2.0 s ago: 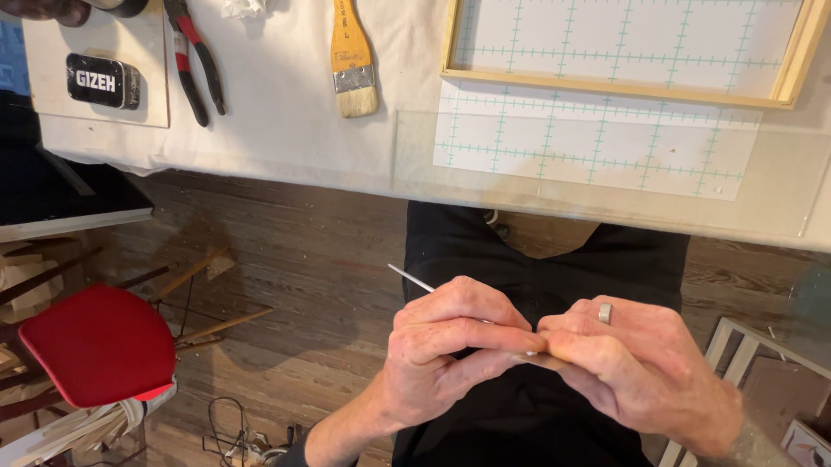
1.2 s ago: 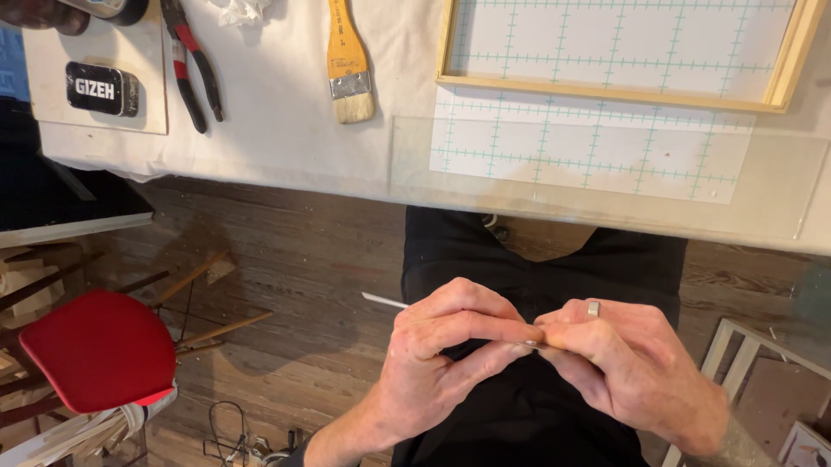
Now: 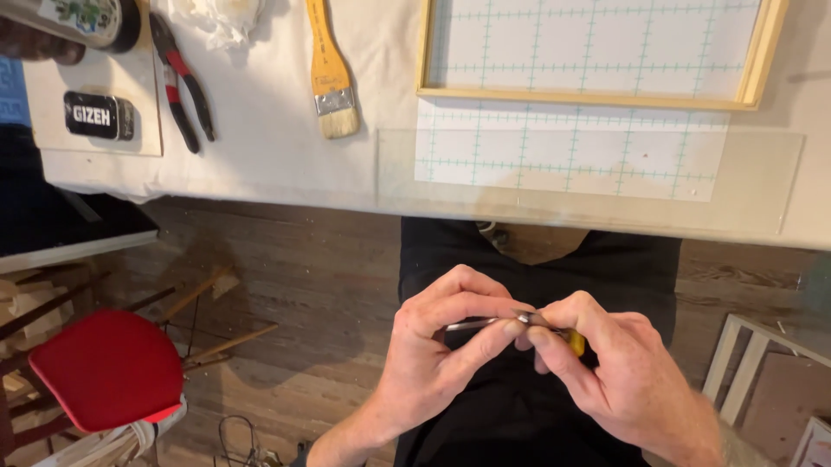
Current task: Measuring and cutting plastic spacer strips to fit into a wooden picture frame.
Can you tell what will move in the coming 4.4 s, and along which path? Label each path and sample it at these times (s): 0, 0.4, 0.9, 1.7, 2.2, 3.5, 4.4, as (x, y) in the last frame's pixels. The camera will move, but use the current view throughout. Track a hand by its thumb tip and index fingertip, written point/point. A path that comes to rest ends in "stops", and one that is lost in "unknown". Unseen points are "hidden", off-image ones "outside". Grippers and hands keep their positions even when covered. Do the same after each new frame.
thin white plastic spacer strip: (465, 326) (472, 313) (542, 250) (596, 173) (591, 178) (599, 185) (596, 188)
yellow and black utility knife: (576, 342) (591, 325) (690, 356) (748, 282) (724, 290) (724, 273) (739, 275)
left hand: (516, 328)/(522, 308) (527, 307)/(530, 283) (641, 257)/(658, 236) (695, 222)/(733, 191) (683, 228)/(728, 195) (692, 225)/(726, 203) (694, 231)/(726, 203)
right hand: (532, 336)/(539, 323) (550, 310)/(551, 312) (685, 304)/(671, 309) (718, 293)/(772, 245) (699, 281)/(733, 235) (688, 291)/(720, 237) (700, 292)/(732, 236)

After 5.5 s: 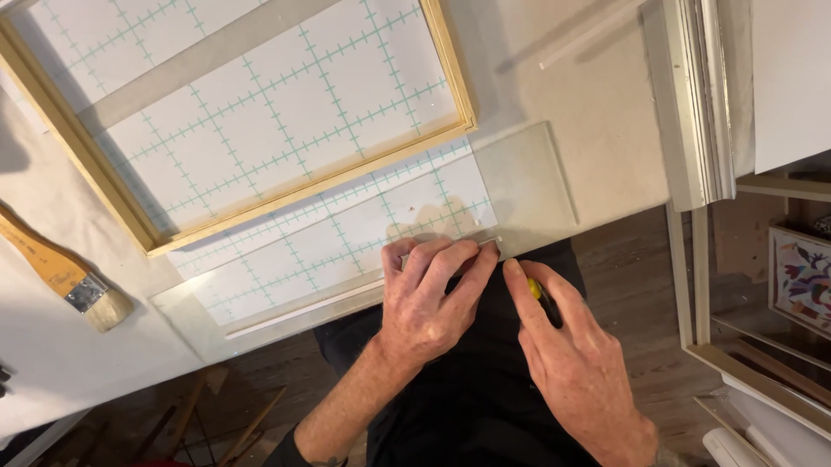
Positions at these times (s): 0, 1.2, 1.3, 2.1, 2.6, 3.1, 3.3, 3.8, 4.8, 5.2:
thin white plastic spacer strip: (364, 289) (318, 400) (308, 411) (292, 466) outside outside outside outside outside outside
yellow and black utility knife: (541, 297) (592, 263) (573, 271) (515, 298) (512, 256) (520, 237) (543, 242) (481, 252) (261, 401) (304, 439)
left hand: (480, 270)/(491, 245) (440, 363)/(435, 360) (428, 376)/(427, 371) (389, 417)/(384, 409) (382, 427)/(378, 418) (379, 428)/(376, 419) (380, 427)/(377, 418) (377, 427)/(373, 415) outside outside
right hand: (524, 325)/(513, 264) (547, 252)/(574, 235) (541, 254)/(566, 238) (496, 286)/(492, 284) (480, 253)/(498, 244) (480, 255)/(499, 233) (494, 259)/(516, 239) (477, 263)/(474, 242) (269, 401)/(252, 400) outside/(282, 453)

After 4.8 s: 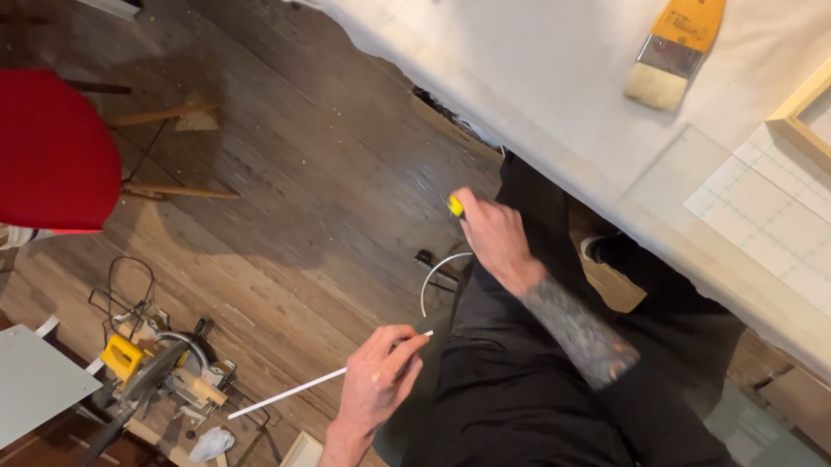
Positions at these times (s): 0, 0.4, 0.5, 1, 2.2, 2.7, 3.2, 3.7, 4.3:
thin white plastic spacer strip: (332, 375) (438, 302) (478, 303) (671, 373) outside (792, 418) (756, 400) (737, 403) outside
yellow and black utility knife: (457, 206) (622, 315) (666, 328) outside outside stops
left hand: (416, 355)/(423, 335) (529, 307)/(544, 292) (584, 324)/(609, 310) (765, 417)/(786, 406) outside outside (579, 311)/(580, 301) (685, 404)/(728, 369) (738, 348)/(768, 330)
right hand: (465, 215)/(463, 199) (565, 318)/(592, 299) (598, 319)/(630, 307) outside outside outside outside outside outside

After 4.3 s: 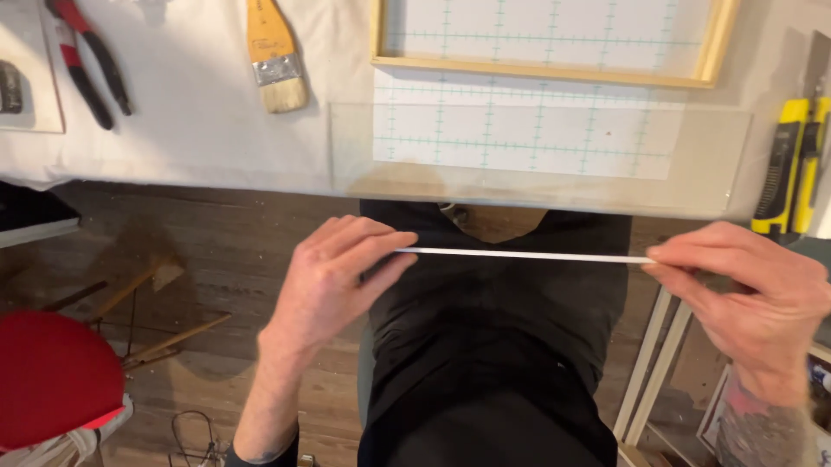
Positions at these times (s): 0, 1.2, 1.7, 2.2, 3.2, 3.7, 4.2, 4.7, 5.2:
thin white plastic spacer strip: (500, 254) (617, 134) (576, 11) (570, 73) (568, 56) (565, 61) (570, 68) (586, 107) (580, 130)
yellow and black utility knife: (795, 153) (795, 153) (795, 153) (795, 153) (795, 153) (795, 153) (795, 153) (795, 153) (766, 214)
left hand: (409, 258)/(406, 237) (402, 40)/outside (413, 35)/outside (418, 54)/(413, 29) (414, 61)/(416, 29) (411, 62)/(411, 31) (614, 96)/(635, 51) (667, 157)/(708, 126) (658, 152)/(699, 127)
right hand: (650, 261)/(666, 247) (772, 155)/(771, 152) unknown

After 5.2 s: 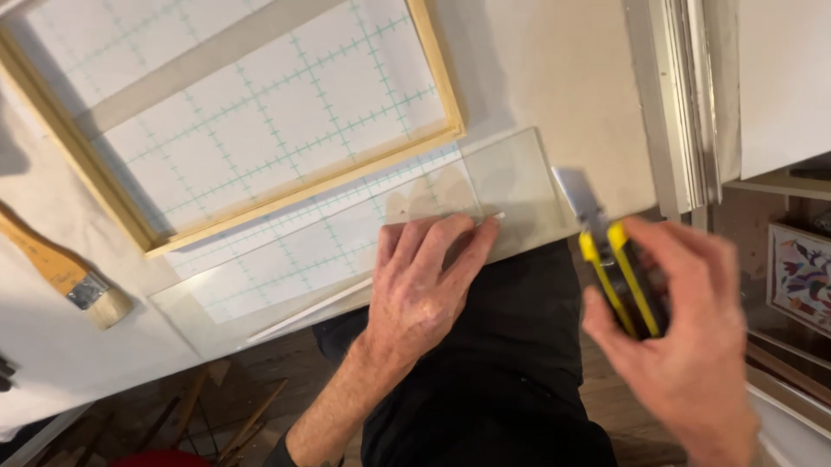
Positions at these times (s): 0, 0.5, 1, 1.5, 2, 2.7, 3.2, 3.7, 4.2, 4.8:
thin white plastic spacer strip: (369, 283) (366, 277) (369, 273) (379, 270) (382, 268) (378, 267) (372, 275) (353, 296) (355, 287) (359, 277)
yellow and black utility knife: (613, 266) (547, 288) (549, 302) (542, 294) (545, 297) (541, 301) (583, 256) (583, 158) (539, 295) (528, 279)
left hand: (472, 247)/(491, 218) (473, 254)/(496, 221) (480, 260)/(496, 220) (483, 253)/(500, 223) (483, 249)/(499, 221) (482, 245)/(498, 220) (469, 254)/(486, 227) (462, 258)/(474, 238) (467, 259)/(477, 230) (467, 259)/(480, 224)
right hand: (592, 286)/(645, 218) (539, 324)/(555, 259) (526, 320)/(525, 247) (524, 335)/(524, 252) (524, 344)/(525, 263) (525, 345)/(523, 266) (571, 290)/(586, 219) (577, 199)/(588, 126) (529, 316)/(539, 262) (512, 310)/(508, 253)

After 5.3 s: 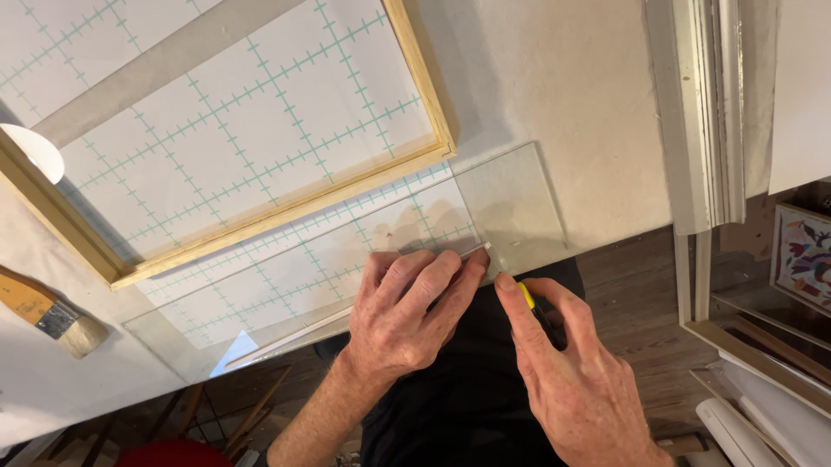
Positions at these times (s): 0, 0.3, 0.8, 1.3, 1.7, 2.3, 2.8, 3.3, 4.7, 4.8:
yellow and black utility knife: (535, 305) (534, 307) (534, 308) (531, 299) (531, 301) (533, 302) (537, 310) (534, 308) (546, 304) (554, 317)
right hand: (516, 344)/(506, 281) (513, 346)/(505, 280) (514, 343)/(507, 282) (512, 343)/(507, 277) (511, 352)/(507, 281) (516, 348)/(508, 274) (517, 351)/(510, 281) (514, 352)/(508, 277) (523, 342)/(521, 280) (533, 341)/(540, 278)

